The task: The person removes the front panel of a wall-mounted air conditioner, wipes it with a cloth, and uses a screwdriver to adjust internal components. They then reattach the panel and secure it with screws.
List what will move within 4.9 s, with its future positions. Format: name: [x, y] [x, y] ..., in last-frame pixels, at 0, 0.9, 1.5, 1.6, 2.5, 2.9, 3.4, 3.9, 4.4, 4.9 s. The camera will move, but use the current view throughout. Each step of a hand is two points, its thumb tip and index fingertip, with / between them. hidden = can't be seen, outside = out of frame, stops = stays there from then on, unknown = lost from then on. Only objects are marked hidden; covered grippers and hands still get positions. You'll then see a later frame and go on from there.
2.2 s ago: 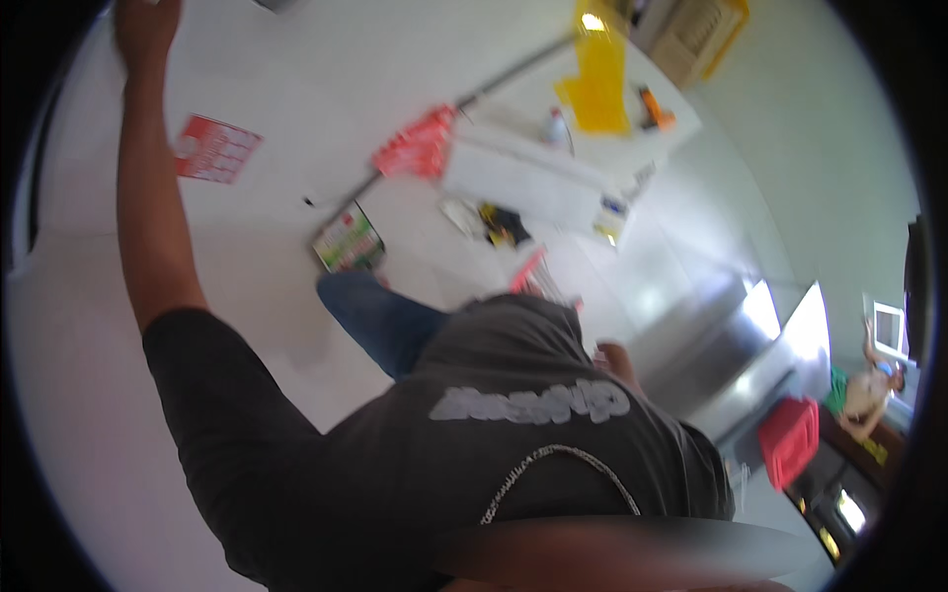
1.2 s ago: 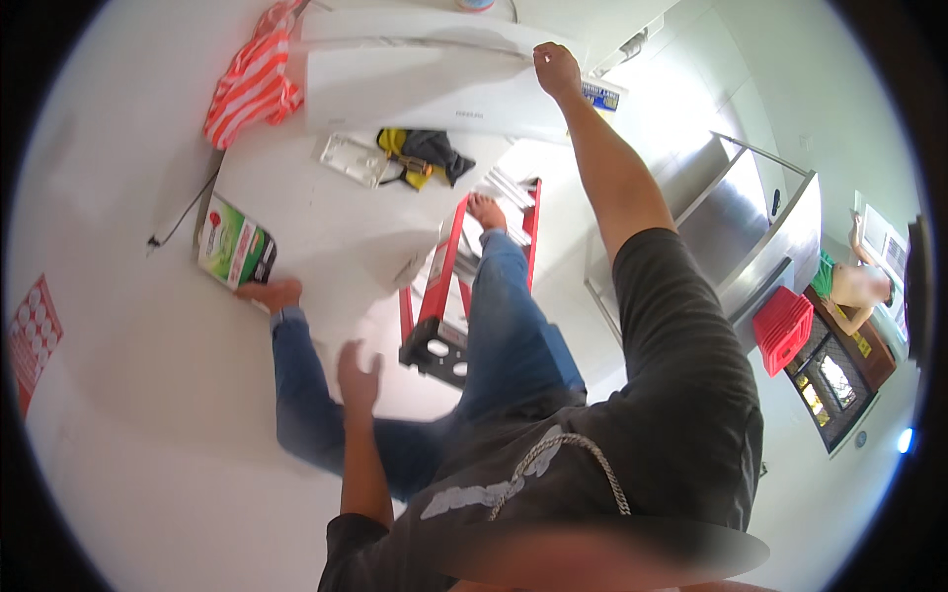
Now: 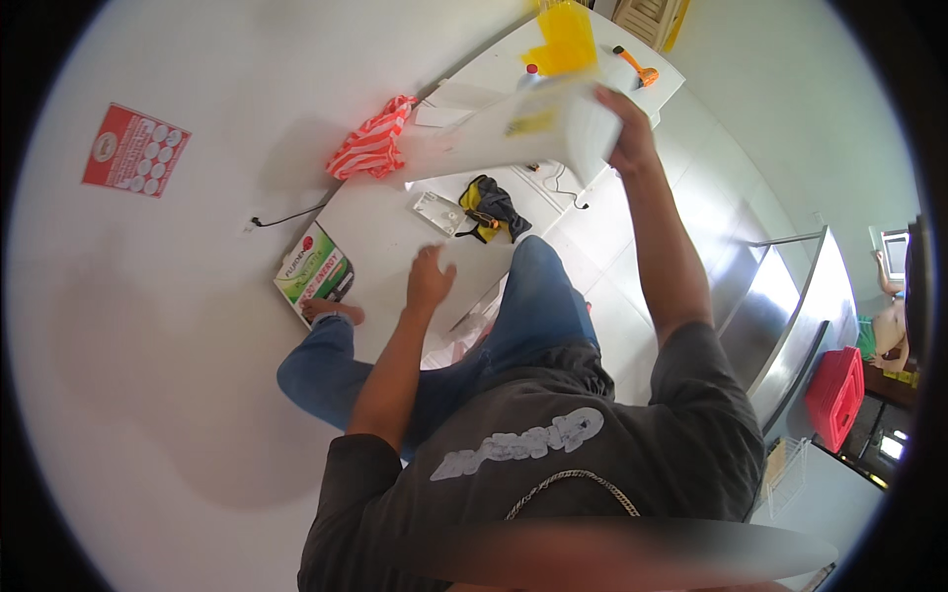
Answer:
white air conditioner front panel: [511, 133] [273, 227] [276, 284] [277, 279] [260, 249] [237, 219] [263, 278] [357, 246] [378, 250] [411, 231]
yellow and gray cloth: [492, 209] [492, 209] [492, 209] [489, 207] [465, 120] [232, 197] hidden hidden hidden hidden
left hand: [454, 269]/[441, 247] [239, 242]/[221, 220] [175, 334]/[175, 332] [187, 319]/[192, 317] [216, 284]/[219, 273] [239, 245]/[214, 203] [258, 257]/[228, 182] [337, 204]/[311, 125] [342, 203]/[303, 115] [357, 191]/[314, 96]
right hand: [604, 96]/[579, 89] [318, 205]/[278, 189] [515, 192]/[517, 186] [513, 220]/[515, 205] [507, 104]/[496, 92] [253, 205]/[205, 192] unknown

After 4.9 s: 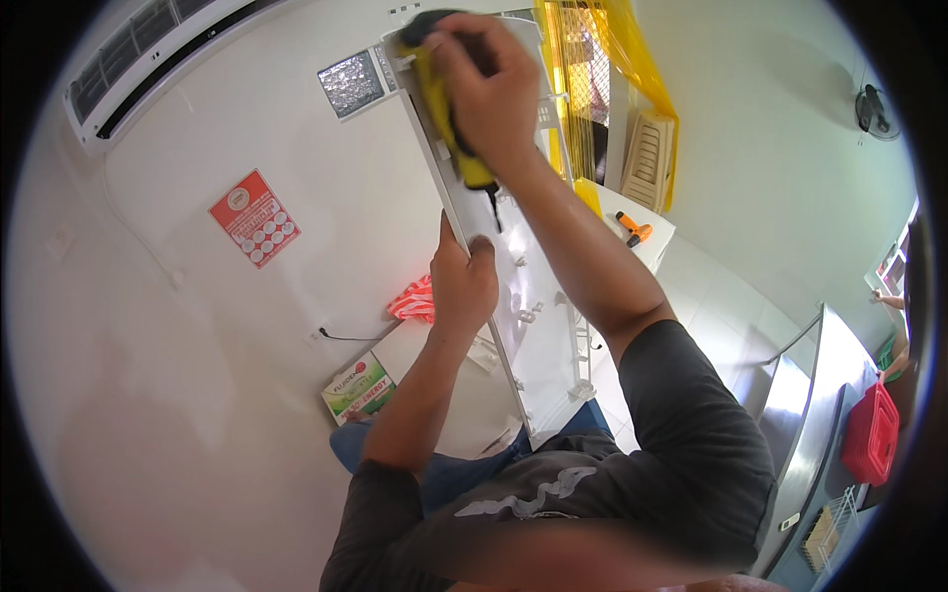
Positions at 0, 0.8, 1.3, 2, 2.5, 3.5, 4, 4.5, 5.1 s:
white air conditioner front panel: [511, 237] [492, 247] [492, 249] [492, 243] [497, 253] [487, 259] [476, 259] [490, 260] [488, 257]
yellow and gray cloth: [449, 92] [455, 183] [497, 191] [484, 206] [543, 177] [520, 241] [491, 233] [492, 177] [515, 171]
left hand: [479, 242]/[463, 203] [460, 247]/[449, 209] [465, 252]/[455, 209] [467, 253]/[460, 213] [458, 257]/[454, 224] [437, 242]/[437, 219] [443, 255]/[443, 231] [452, 254]/[452, 235] [450, 247]/[441, 223]
right hand: [432, 56]/[441, 42] [446, 150]/[442, 136] [481, 215]/[477, 201] [487, 183]/[473, 169] [572, 168]/[573, 148] [517, 250]/[511, 236] [492, 247]/[486, 242] [483, 196]/[481, 183] [530, 160]/[524, 141]

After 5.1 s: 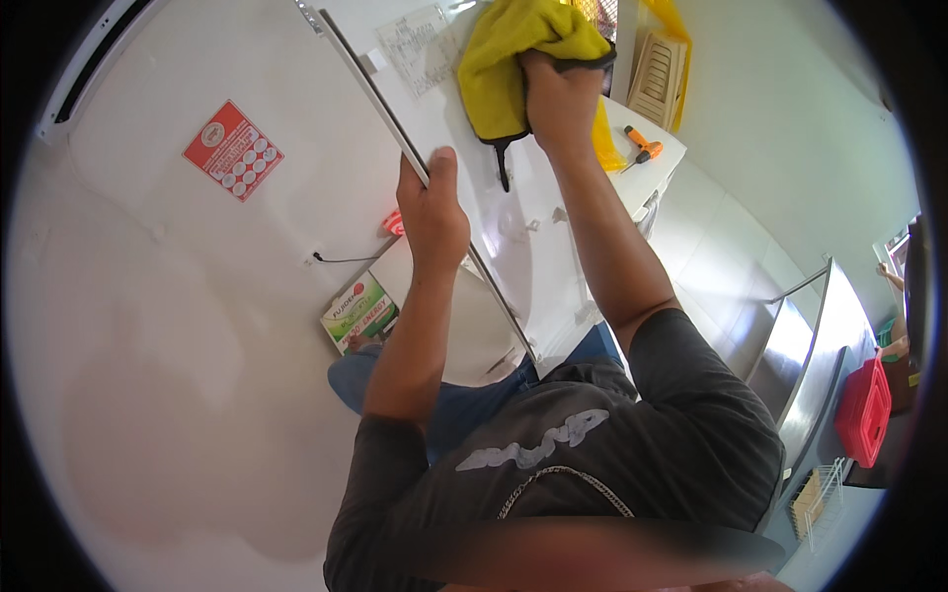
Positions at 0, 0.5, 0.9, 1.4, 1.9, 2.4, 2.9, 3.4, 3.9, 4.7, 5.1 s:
white air conditioner front panel: [489, 163] [483, 167] [474, 164] [470, 170] [453, 183] [446, 189] [448, 208] [446, 201] [448, 213] [448, 221] [436, 221]
yellow and gray cloth: [521, 62] [484, 135] [514, 109] [494, 165] [564, 154] [487, 217] [544, 327] [556, 304] [555, 331] [496, 265] [498, 256]
left hand: [443, 153]/[432, 126] [428, 150]/[430, 126] [418, 153]/[422, 141] [422, 156]/[428, 139] [390, 175]/[406, 161] [387, 178]/[400, 160] [384, 177]/[395, 163] [382, 177]/[391, 163] [378, 181]/[382, 166] [377, 184]/[384, 168] [371, 188]/[383, 175]
right hand: [538, 52]/[531, 31] [465, 183]/[456, 151] [518, 102]/[524, 79] [479, 185]/[469, 154] [550, 156]/[542, 148] [489, 216]/[478, 198] [525, 336]/[518, 320] [537, 306]/[539, 298] [554, 350]/[557, 345] [501, 261]/[501, 266] [495, 233]/[502, 222]

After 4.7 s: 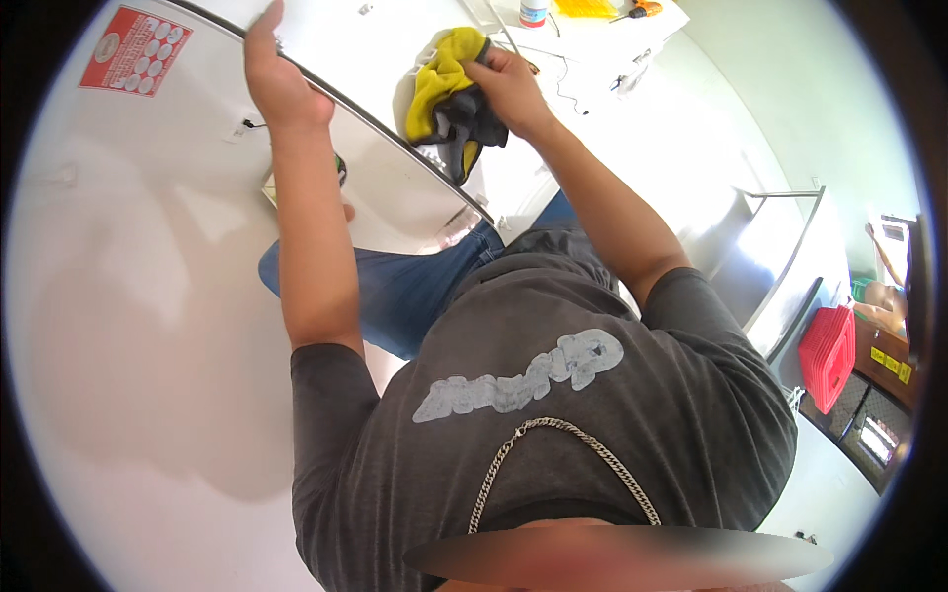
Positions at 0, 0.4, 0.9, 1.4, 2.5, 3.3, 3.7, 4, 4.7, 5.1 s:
white air conditioner front panel: [378, 44] [359, 45] [361, 18] [354, 13] [240, 182] [301, 206] [293, 207] [288, 198] [286, 137] [282, 161]
yellow and gray cloth: [452, 101] [450, 86] [401, 63] [372, 6] [504, 72] [451, 103] stops
long narrow white louver flap: [581, 7] [581, 7] [581, 7] [581, 7] [581, 7] [581, 7] [581, 7] [494, 47] [487, 29] [508, 39]
left hand: [269, 15]/outside [261, 21]/[282, 4] [272, 14]/outside [266, 12]/outside [114, 247]/[119, 231] [180, 205]/[191, 204] [188, 201]/[194, 208] [183, 190]/[186, 198] [190, 135]/[206, 135] [181, 176]/[191, 175]
right hand: [456, 94]/[457, 100] [444, 55]/[456, 43] [355, 92]/[365, 73] [346, 9]/outside [499, 57]/[502, 53] [523, 46]/[523, 49] [559, 33]/[566, 31] [565, 26]/[569, 26] [579, 13]/[581, 10] [576, 20]/[577, 18]

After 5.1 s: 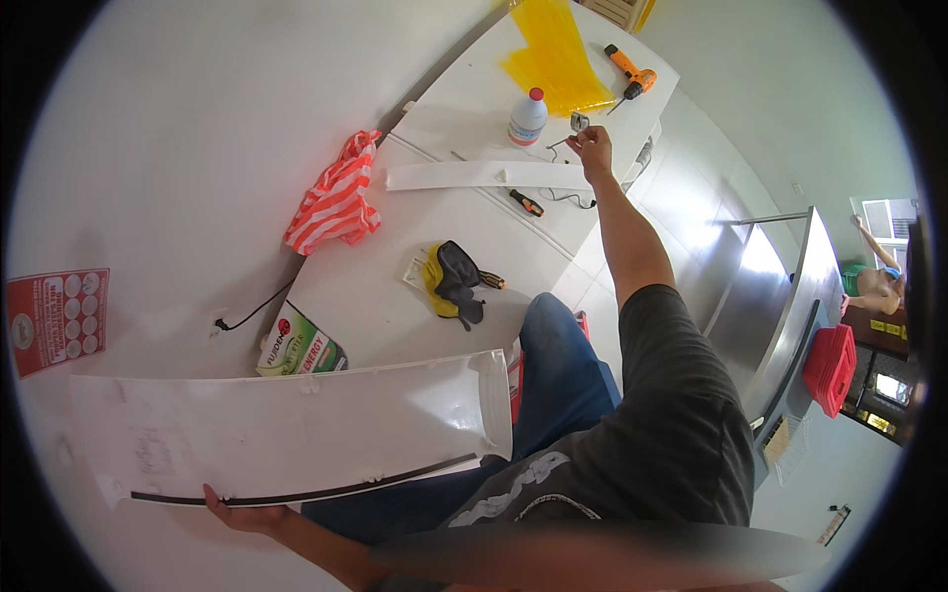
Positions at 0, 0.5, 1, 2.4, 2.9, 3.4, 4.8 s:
white air conditioner front panel: [296, 429] [293, 425] [299, 426] [395, 501] [396, 482] [424, 445] [396, 534]
small white display module with cable: [579, 123] [602, 93] [614, 77] [435, 534] [433, 501] hidden [441, 532]
left hand: [205, 490]/[206, 465] [204, 492]/[202, 458] [213, 499]/[207, 465] [401, 527]/[397, 507] [408, 518]/[408, 502] [382, 528]/[386, 500] [415, 561]/[419, 554]
right hand: [579, 133]/[580, 129] [599, 106]/[603, 102] [603, 87]/[608, 84] [468, 545]/[476, 539] [480, 537]/[468, 523] [437, 523]/[429, 520] [463, 534]/[426, 528]

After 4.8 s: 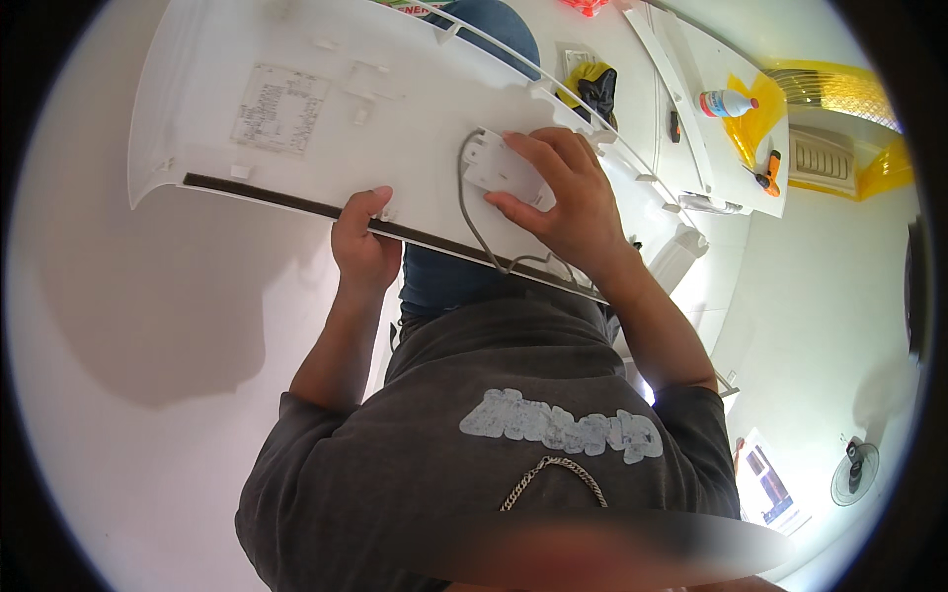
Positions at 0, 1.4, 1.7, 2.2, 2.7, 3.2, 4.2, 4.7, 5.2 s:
white air conditioner front panel: [400, 141] [436, 185] [440, 183] [422, 237] [423, 247] [408, 257] [465, 180] [398, 127] [398, 124]
yellow and gray cloth: [591, 90] [591, 90] [583, 95] [614, 87] [639, 70] [628, 66] stops
small white display module with cable: [501, 166] [430, 155] [432, 160] hidden hidden hidden [456, 154] [466, 128] [471, 138]
black and yellow screwdriver: [611, 120] [611, 120] [611, 120] [611, 120] [611, 120] [608, 117] [602, 112] [619, 91] [505, 99]
left hand: [368, 197]/[385, 192] [287, 198]/[299, 182] [338, 219]/[298, 222] [275, 271]/[272, 253] [275, 284]/[280, 260] [291, 269]/[270, 255] [347, 204]/[313, 208] [359, 183]/[346, 184] [379, 223]/[371, 251]
right hand: [504, 198]/[513, 139] [681, 106]/[677, 105] [590, 109]/[592, 92] [650, 69]/[640, 65] [607, 65]/[608, 61] [561, 70]/[562, 72] [581, 137]/[590, 136] [625, 96]/[619, 97] [539, 159]/[540, 153]

